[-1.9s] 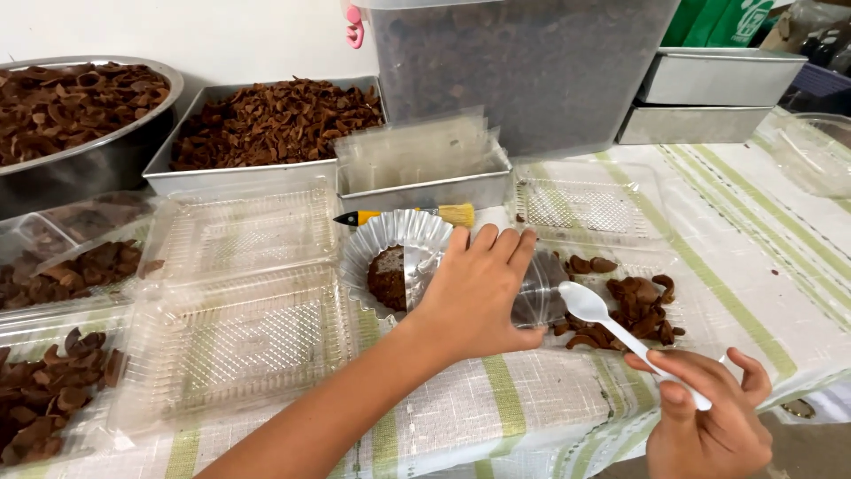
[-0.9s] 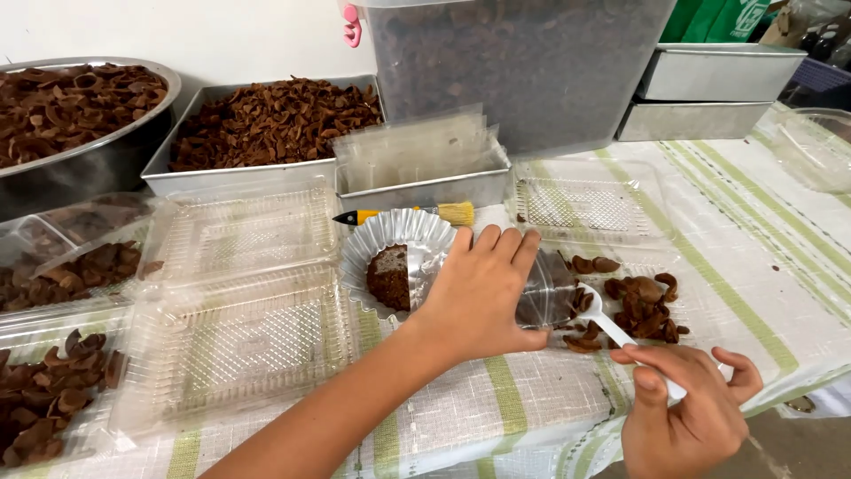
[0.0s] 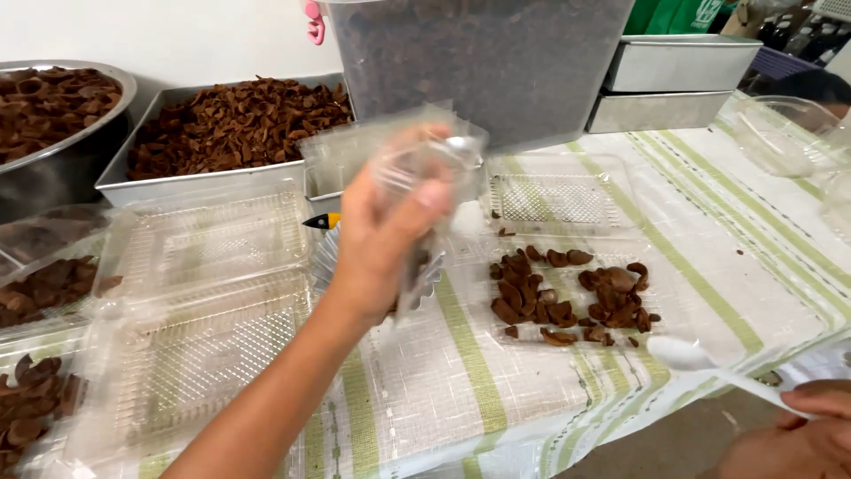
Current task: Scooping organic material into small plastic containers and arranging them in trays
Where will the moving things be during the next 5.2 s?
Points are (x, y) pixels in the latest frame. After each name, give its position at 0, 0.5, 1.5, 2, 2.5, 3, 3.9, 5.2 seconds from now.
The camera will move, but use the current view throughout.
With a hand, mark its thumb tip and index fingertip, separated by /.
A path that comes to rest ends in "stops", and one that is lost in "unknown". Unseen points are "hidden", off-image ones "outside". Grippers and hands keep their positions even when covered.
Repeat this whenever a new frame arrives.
white plastic spoon: (729, 377) (671, 355) (667, 371) (625, 318) (632, 330) (662, 357) (586, 312) (654, 324)
small clear zip pouch: (423, 216) (470, 255) (471, 286) stops
bunch of dried brown husk pieces: (574, 295) (574, 295) (574, 295) (581, 290) (582, 290) (595, 292) (590, 291) (587, 291)
left hand: (443, 183)/(452, 140) (507, 303)/(489, 179) (531, 341)/(505, 220) (529, 342)/(503, 224) stops
right hand: (802, 413)/(792, 411) (761, 403)/(706, 364) (730, 406)/(745, 393) (688, 336)/(656, 330) (732, 378)/(678, 350) (767, 382)/(703, 363) (668, 371)/(626, 343) (755, 393)/(707, 361)

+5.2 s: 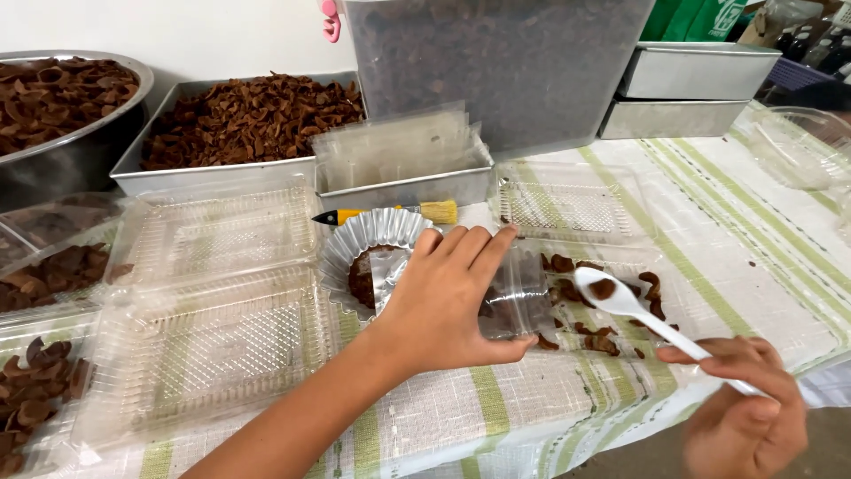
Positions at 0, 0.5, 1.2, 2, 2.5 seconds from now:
white plastic spoon: (662, 330) (716, 346) (655, 342) (670, 341) (616, 336)
bunch of dried brown husk pieces: (596, 295) (593, 305) (588, 308) (585, 308) (573, 296)
right hand: (765, 404)/(716, 369) (816, 424)/(741, 377) (729, 417)/(688, 375) (785, 408)/(714, 377) (696, 381)/(644, 360)

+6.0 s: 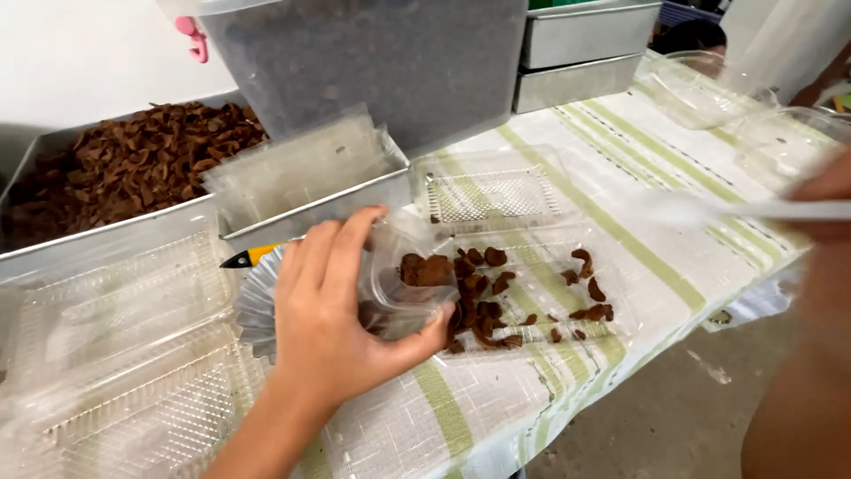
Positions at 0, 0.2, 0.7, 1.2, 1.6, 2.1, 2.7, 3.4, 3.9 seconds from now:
white plastic spoon: hidden (617, 231) (676, 303) (649, 343) (670, 330) (677, 342) (584, 347) (590, 354) (538, 368)
small clear zip pouch: (396, 282) (405, 290) (415, 322) (412, 338) (395, 338) (420, 345) (426, 344) (432, 345) (447, 348)
clear plastic clamshell tray: (508, 239) (508, 239) (508, 239) (508, 259) (502, 250) (525, 236) (532, 243) (522, 240) (522, 240)
bunch of dried brown husk pieces: (485, 295) (485, 295) (485, 295) (505, 330) (491, 311) (511, 309) (503, 314) (502, 306) (500, 300)
left hand: (447, 300)/(382, 216) (456, 317)/(394, 221) (457, 361)/(411, 238) (450, 358)/(421, 244) (433, 332)/(413, 255) (451, 339)/(450, 272) (451, 333)/(451, 278) (461, 328)/(457, 288) (485, 346)/(480, 305)

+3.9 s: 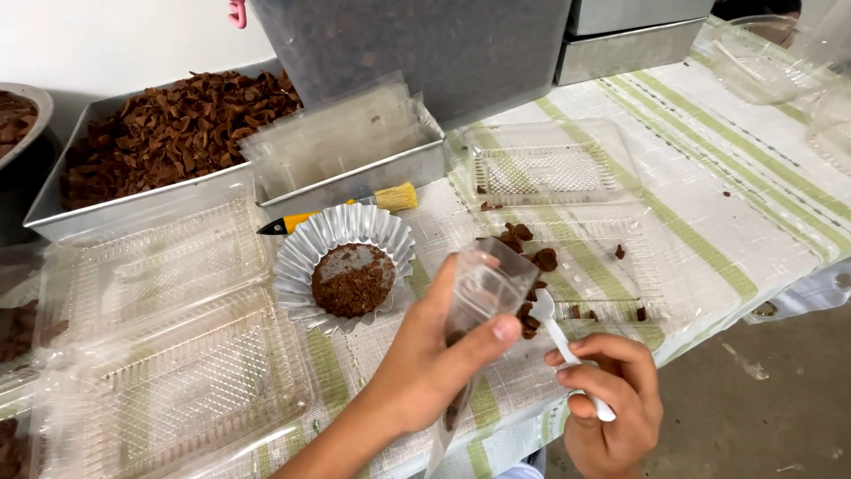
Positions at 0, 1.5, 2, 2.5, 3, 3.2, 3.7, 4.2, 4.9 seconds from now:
white plastic spoon: (565, 350) (641, 297) (676, 297) (559, 333) (611, 300) (623, 286) (698, 308) (643, 303) (549, 352)
small clear zip pouch: (475, 323) (491, 317) (467, 305) (480, 310) (484, 312) (488, 313) (476, 310) (479, 312) (483, 317)
bunch of dried brown husk pieces: (529, 279) (537, 251) (528, 270) (517, 253) (533, 251) (530, 253) (523, 255) stops
left hand: (515, 323)/(509, 283) (542, 355)/(486, 250) (521, 318)/(467, 245) (531, 320)/(497, 270) (539, 341)/(474, 257) (540, 342)/(473, 256) (531, 327)/(469, 251) (532, 331)/(479, 267) (536, 330)/(503, 283)
right hand: (584, 405)/(563, 374) (775, 371)/(712, 333) (749, 345)/(709, 321) (593, 374)/(566, 352) (681, 355)/(643, 329) (754, 333)/(691, 309) (835, 314)/(770, 319) (752, 272)/(694, 289) (574, 398)/(557, 367)

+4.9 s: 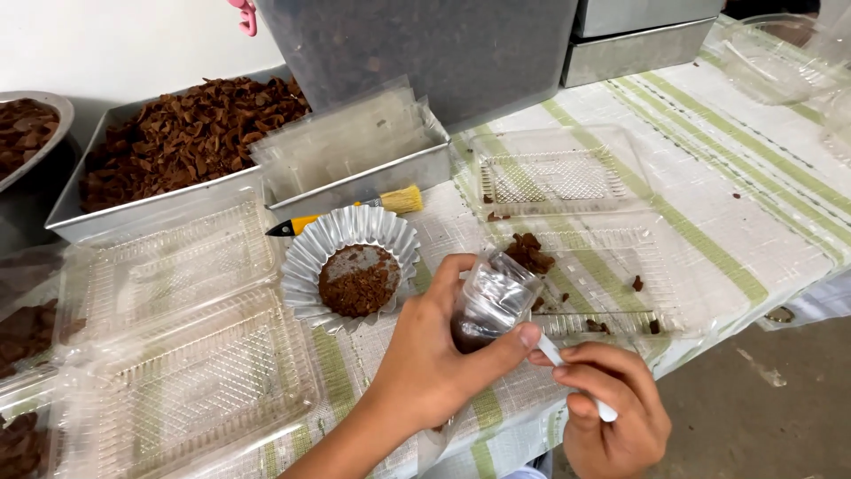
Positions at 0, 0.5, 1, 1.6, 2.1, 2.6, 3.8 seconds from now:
white plastic spoon: (552, 353) (581, 331) (660, 296) (695, 326) (581, 342) (598, 344) (680, 349)
small clear zip pouch: (485, 317) (486, 316) (497, 320) (492, 315) (490, 315) (489, 317) (468, 305)
bunch of dried brown husk pieces: (529, 255) (537, 257) (561, 260) (535, 264) (535, 264) (539, 265) (531, 276)
left hand: (537, 330)/(505, 284) (534, 332)/(508, 280) (551, 352)/(503, 284) (539, 347)/(490, 259) (534, 336)/(513, 277) (540, 349)/(510, 275) (499, 307)/(483, 265)
right hand: (577, 399)/(560, 368) (620, 392)/(603, 358) (809, 337)/(743, 319) (831, 378)/(758, 339) (637, 393)/(612, 362) (642, 410)/(628, 364) (813, 381)/(743, 356)

